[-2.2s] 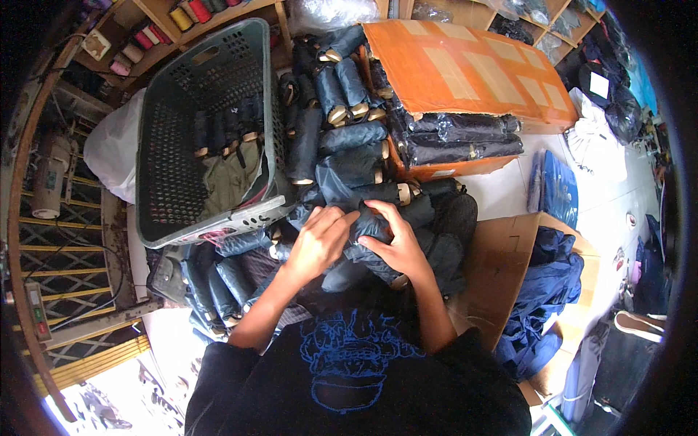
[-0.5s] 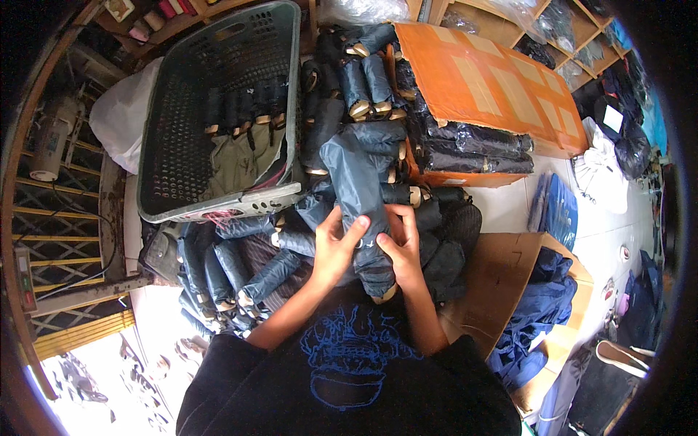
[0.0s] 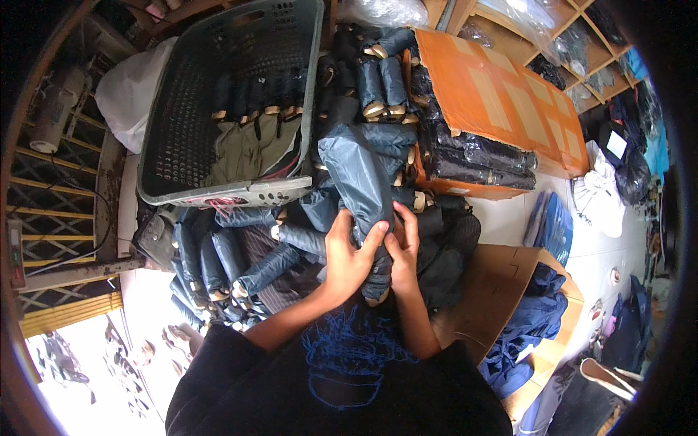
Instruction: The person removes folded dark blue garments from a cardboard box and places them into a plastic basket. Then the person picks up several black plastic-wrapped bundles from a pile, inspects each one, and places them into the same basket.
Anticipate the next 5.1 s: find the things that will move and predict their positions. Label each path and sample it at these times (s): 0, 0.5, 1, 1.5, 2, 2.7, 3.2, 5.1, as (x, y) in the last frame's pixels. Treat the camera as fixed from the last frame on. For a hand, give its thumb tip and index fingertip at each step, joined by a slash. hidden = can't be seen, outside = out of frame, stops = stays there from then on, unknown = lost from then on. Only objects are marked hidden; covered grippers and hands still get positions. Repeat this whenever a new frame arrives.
folded dark blue umbrella: (373, 256) (370, 255) (370, 258) (374, 260) (374, 259) (358, 255) (362, 236) (395, 223)
blue-grey umbrella sleeve: (358, 177) (355, 179) (353, 191) (355, 188) (353, 181) (331, 190) (335, 176) (393, 184)
left hand: (384, 226)/(363, 221) (376, 225)/(358, 213) (343, 211)/(343, 212) (348, 225)/(344, 220) (347, 226)/(343, 223) (351, 210)/(348, 200) (364, 228)/(375, 209) (388, 244)/(405, 186)
right hand: (382, 233)/(394, 204) (377, 234)/(389, 213) (377, 234)/(384, 214) (384, 234)/(390, 213) (381, 235)/(392, 214) (349, 256)/(370, 208) (366, 265)/(363, 241) (402, 268)/(360, 266)

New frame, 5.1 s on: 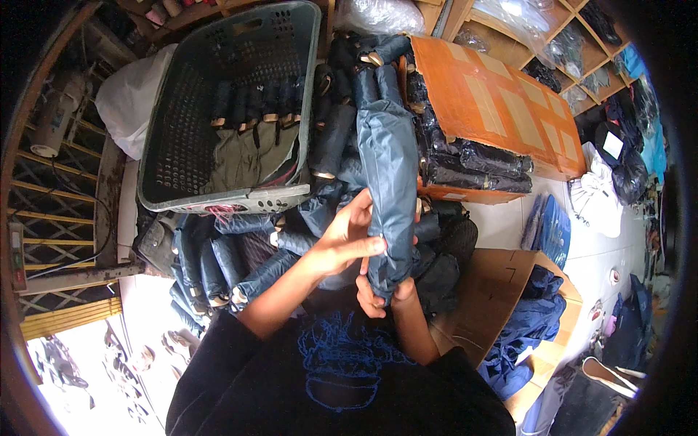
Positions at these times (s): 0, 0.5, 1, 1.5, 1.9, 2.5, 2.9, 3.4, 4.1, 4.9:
folded dark blue umbrella: (390, 229) (388, 222) (394, 224) (368, 208) (342, 186) (330, 201) (241, 236) (216, 267) (223, 268) (223, 268)
blue-grey umbrella sleeve: (388, 191) (383, 189) (390, 195) (365, 191) (340, 175) (328, 197) (238, 233) (216, 267) (223, 268) (223, 268)
blue-grey umbrella sleeve: hidden hidden hidden hidden hidden hidden (388, 242) (384, 234) (339, 215) (378, 150)
left hand: (384, 249)/(400, 193) (372, 198)/(396, 174) (398, 252)/(403, 188) (391, 239)/(394, 230) (369, 229)/(376, 200) (331, 288)/(356, 201) (289, 274)/(268, 227) (222, 293)/(202, 281) (330, 242)/(330, 226) (239, 88)/(232, 87)
right hand: (398, 273)/(357, 272) (404, 280)/(362, 265) (416, 285)/(365, 273) (370, 268)/(363, 249) (355, 254)/(357, 255) (354, 257)/(354, 240) (277, 286)/(274, 242) (390, 228)/(399, 221) (352, 231)/(354, 206) (396, 176)/(399, 173)

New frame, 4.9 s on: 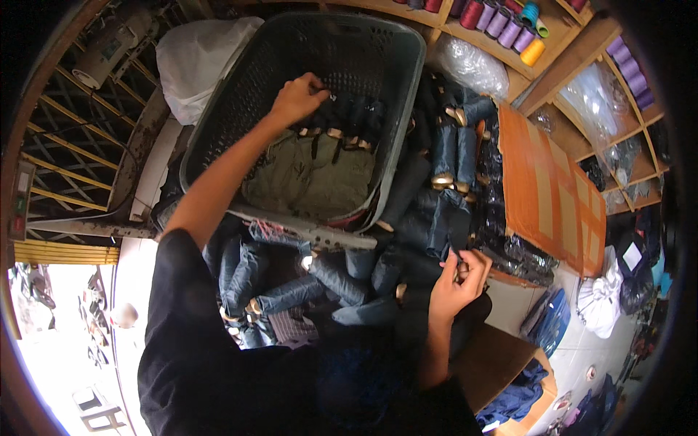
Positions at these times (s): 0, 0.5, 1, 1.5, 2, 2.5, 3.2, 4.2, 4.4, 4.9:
folded dark blue umbrella: (310, 113) (295, 102) (446, 100) (448, 315) (433, 323) (439, 329) (439, 324) (455, 323) (456, 322) (444, 333)
blue-grey umbrella sleeve: (449, 226) (427, 222) (427, 222) (427, 222) (433, 234) (432, 250) (437, 257) (455, 261) (457, 263) (443, 264)
left hand: (324, 98)/(316, 92) (302, 119)/(286, 111) (327, 65)/(346, 97) (402, 281)/(411, 266) (415, 263)/(418, 259) (407, 275)/(415, 263) (426, 281)/(427, 277) (428, 296)/(432, 295) (421, 288)/(428, 290) (408, 295)/(412, 297)
right hand: (454, 254)/(458, 252) (426, 270)/(432, 243) (486, 253)/(470, 212) (474, 298)/(446, 279) (441, 310)/(417, 294) (450, 320)/(425, 300) (429, 330)/(440, 286) (424, 317)/(456, 290) (427, 316)/(458, 293) (424, 307)/(447, 291)

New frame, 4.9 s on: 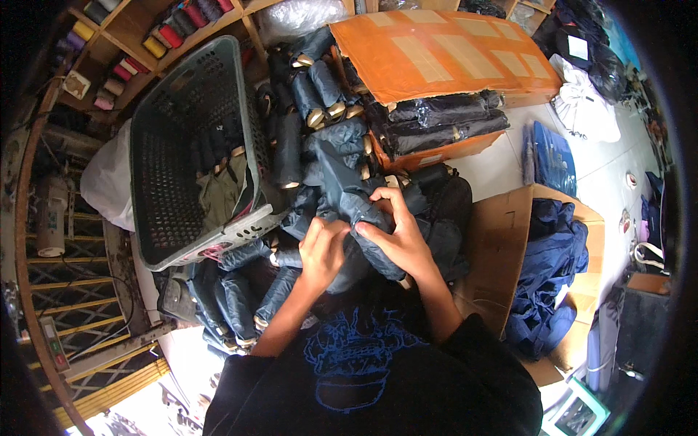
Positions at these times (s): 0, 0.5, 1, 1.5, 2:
folded dark blue umbrella: (376, 238) (343, 233) (329, 231) (331, 238) (328, 243)
blue-grey umbrella sleeve: (338, 180) (295, 185) (276, 185) (289, 172) (275, 171)
left hand: (341, 228)/(342, 227) (314, 216)/(322, 213) (309, 221)/(319, 213) (307, 235)/(313, 212) (300, 218)/(306, 201)
right hand: (357, 228)/(372, 200) (334, 247)/(336, 203) (331, 258)/(325, 213) (330, 259)/(340, 220) (329, 254)/(333, 204)

